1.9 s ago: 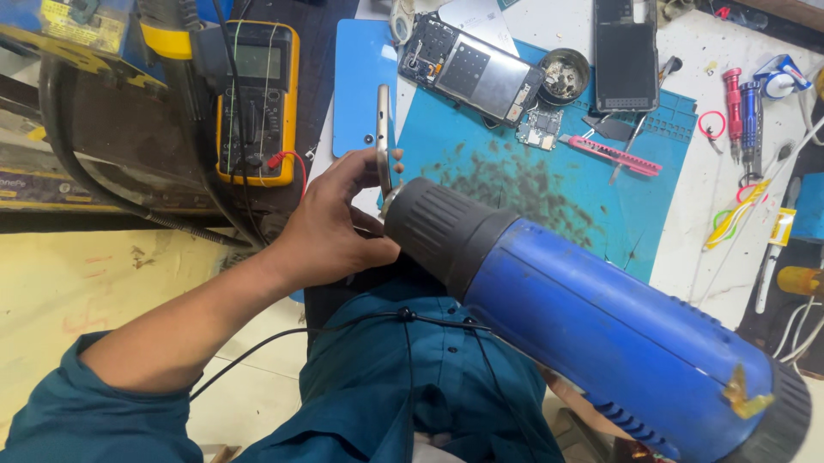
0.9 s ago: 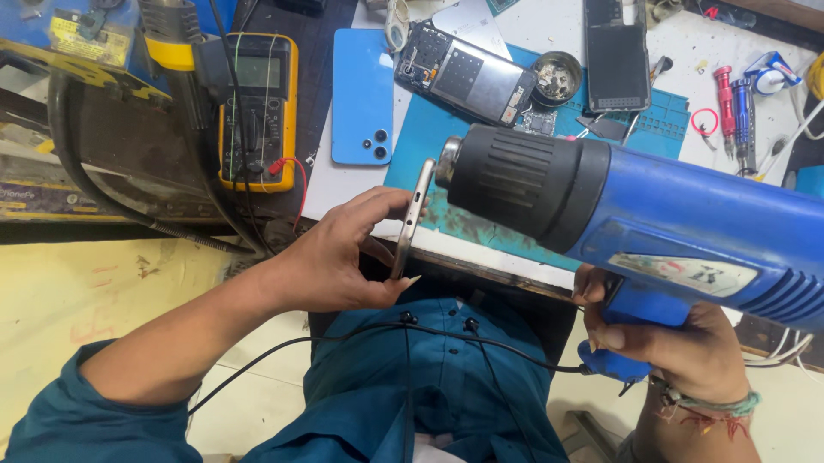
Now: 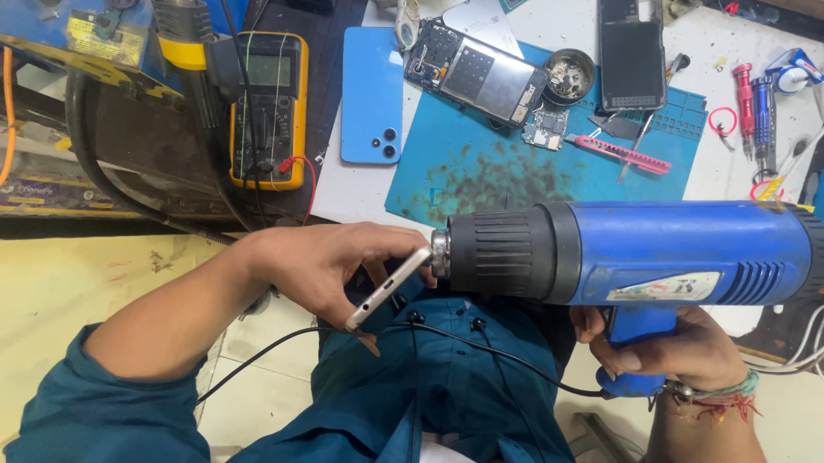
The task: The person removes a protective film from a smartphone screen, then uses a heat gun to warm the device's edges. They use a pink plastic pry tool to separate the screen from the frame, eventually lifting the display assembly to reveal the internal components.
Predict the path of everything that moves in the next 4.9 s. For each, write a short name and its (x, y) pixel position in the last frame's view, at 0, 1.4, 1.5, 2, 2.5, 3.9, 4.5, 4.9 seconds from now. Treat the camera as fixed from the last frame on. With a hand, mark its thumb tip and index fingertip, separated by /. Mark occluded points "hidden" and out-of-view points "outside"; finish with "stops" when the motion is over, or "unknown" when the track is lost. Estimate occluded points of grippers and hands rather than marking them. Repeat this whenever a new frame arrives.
blue heat gun: (637, 255) (614, 245) (560, 190) (388, 64) (390, 80) stops
gold smartphone with black screen: (389, 291) (329, 170) (247, 162) (357, 189) (446, 197) (491, 229) (484, 234) (481, 237)
left hand: (368, 349)/(435, 285) (358, 260)/(356, 183) (318, 267)/(314, 169) (408, 288)/(409, 187) (476, 274)/(465, 177) (495, 306)/(503, 207) (494, 307)/(499, 209) (491, 310)/(494, 215)
right hand: (630, 369)/(595, 323) (536, 328)/(542, 268) (511, 289)/(520, 218) (363, 105)/(350, 133) (494, 256)/(485, 196) (505, 295)/(528, 223) (502, 296)/(531, 243) (501, 301)/(532, 249)

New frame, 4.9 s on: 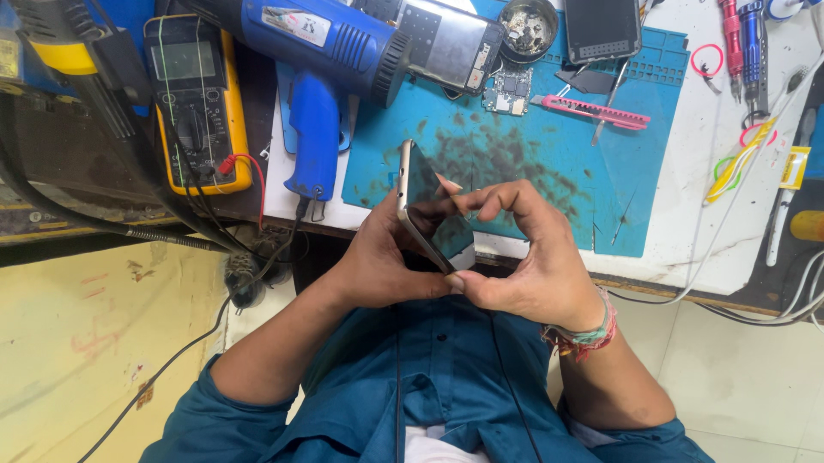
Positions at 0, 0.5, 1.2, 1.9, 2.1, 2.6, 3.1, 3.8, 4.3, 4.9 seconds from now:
blue heat gun: (306, 36) (306, 36) (306, 36) (286, 28) (326, 17) (535, 104) (519, 173) (554, 204) (355, 49) (340, 61)
gold smartphone with black screen: (434, 210) (429, 214) (396, 230) (333, 298) (308, 308) (269, 288) (295, 283) (296, 274) (269, 266) (389, 235)
left hand: (454, 286)/(449, 182) (453, 287)/(453, 197) (429, 303)/(420, 201) (372, 384)/(362, 266) (348, 389)/(339, 274) (310, 370)/(307, 270) (308, 365)/(321, 268) (308, 350)/(326, 244) (315, 348)/(308, 243) (407, 297)/(398, 196)
right hand: (459, 279)/(487, 219) (458, 282)/(488, 222) (460, 246)/(458, 178) (296, 125)/(330, 116) (339, 115)/(342, 92) (514, 231)/(506, 194) (509, 251)/(499, 203) (542, 283)/(529, 260) (331, 154)/(323, 111) (409, 283)/(403, 179)

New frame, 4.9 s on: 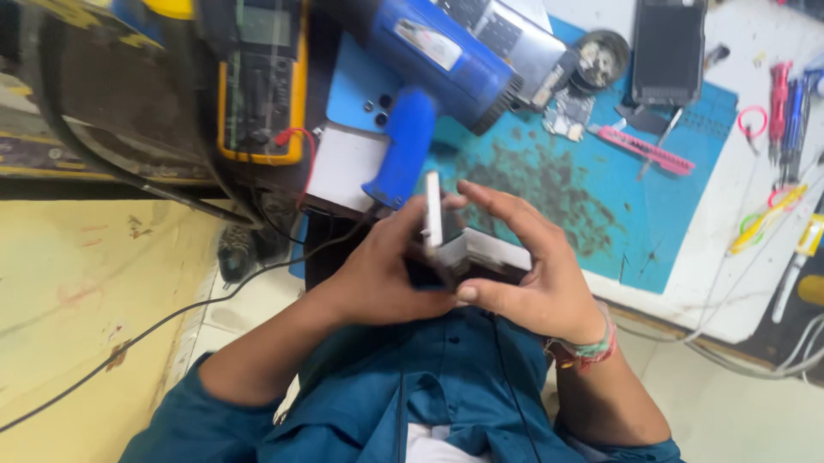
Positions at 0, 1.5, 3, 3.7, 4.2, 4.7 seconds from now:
gold smartphone with black screen: (451, 238) (535, 197) (574, 199) (577, 205) (589, 211) (598, 223)
left hand: (456, 301)/(461, 201) (534, 245)/(553, 161) (540, 191)/(555, 156) (538, 187)/(558, 160) (544, 199)/(560, 168) (544, 206)/(559, 169)
right hand: (467, 288)/(477, 186) (538, 258)/(576, 193) (619, 260)/(646, 208) (635, 247)/(658, 211) (649, 264)/(674, 223) (682, 281)/(696, 223)

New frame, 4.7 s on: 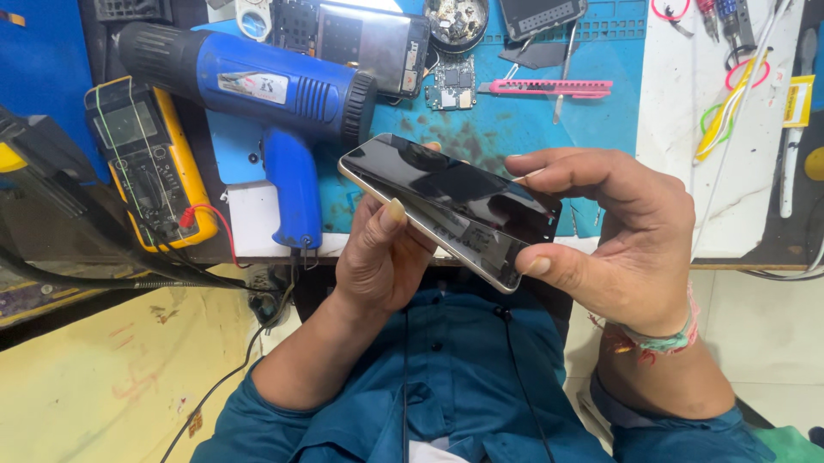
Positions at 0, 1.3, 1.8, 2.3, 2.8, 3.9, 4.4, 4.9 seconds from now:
gold smartphone with black screen: (451, 208) (435, 194) (423, 193) (411, 187) (407, 180) (423, 179) (418, 181) (414, 177)
clear plastic film: hidden hidden hidden hidden hidden (454, 212) (455, 214) (465, 230)
left hand: (396, 208)/(428, 150) (425, 247)/(391, 134) (428, 239)/(384, 141) (423, 238)/(377, 143) (409, 224)/(360, 129) (419, 224)/(370, 133) (418, 219)/(369, 138) (420, 215)/(369, 140)
right hand: (519, 259)/(539, 178) (519, 241)/(600, 190) (490, 214)/(542, 158) (474, 209)/(521, 177) (472, 215)/(494, 214) (486, 205)/(487, 192) (485, 210)/(489, 194) (476, 254)/(480, 250)

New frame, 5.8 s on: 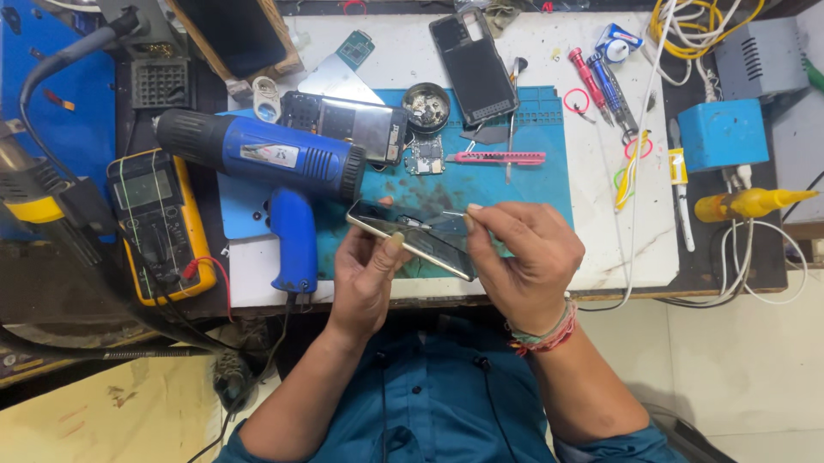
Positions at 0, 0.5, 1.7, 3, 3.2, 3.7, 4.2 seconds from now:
gold smartphone with black screen: (412, 237) (407, 237) (412, 232) (413, 252) (414, 251) (412, 256) (415, 259)
clear plastic film: (449, 231) (437, 239) (450, 253) (476, 246) (483, 251) (477, 266) (475, 272)
left hand: (397, 239)/(391, 201) (377, 232)/(390, 201) (384, 234)/(385, 199) (358, 229)/(393, 204) (361, 230)/(394, 205) (355, 234)/(394, 208) (359, 241)/(396, 211)
right hand: (472, 218)/(476, 205) (458, 241)/(457, 224) (468, 271)/(473, 262) (506, 245)/(508, 240) (507, 248)/(511, 243) (492, 276)/(504, 271) (489, 274)/(499, 268)

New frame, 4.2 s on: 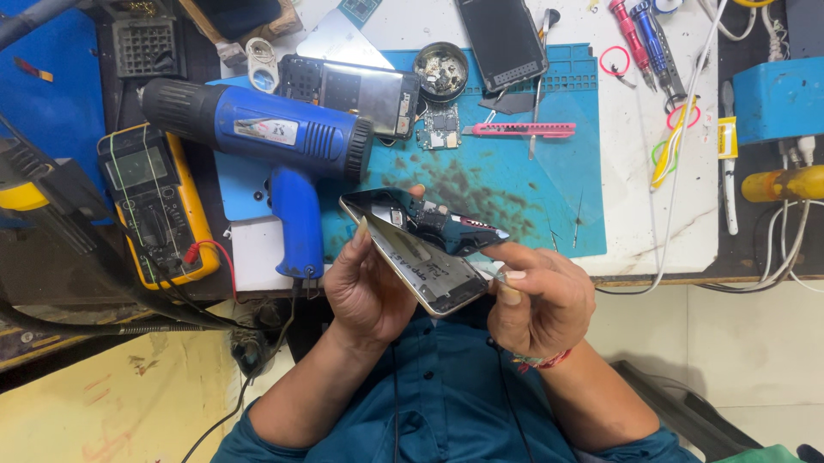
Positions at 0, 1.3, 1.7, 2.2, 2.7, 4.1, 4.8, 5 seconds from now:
gold smartphone with black screen: (421, 250) (410, 237) (415, 242) (422, 235) (425, 240) stops
clear plastic film: (489, 271) (468, 374) hidden hidden hidden hidden hidden hidden
left hand: (358, 230)/(400, 194) (354, 219)/(389, 187) (363, 230)/(402, 191) (376, 231)/(403, 185) (378, 224)/(413, 191) (389, 222)/(423, 197) (381, 222)/(417, 199) (378, 222)/(413, 195)
right hand: (505, 274)/(518, 269) (487, 389)/(533, 381) (594, 202)/(606, 191) (454, 248)/(453, 223) (435, 241)/(436, 197) (456, 226)/(444, 194) (461, 222)/(444, 193) (462, 236)/(452, 198)

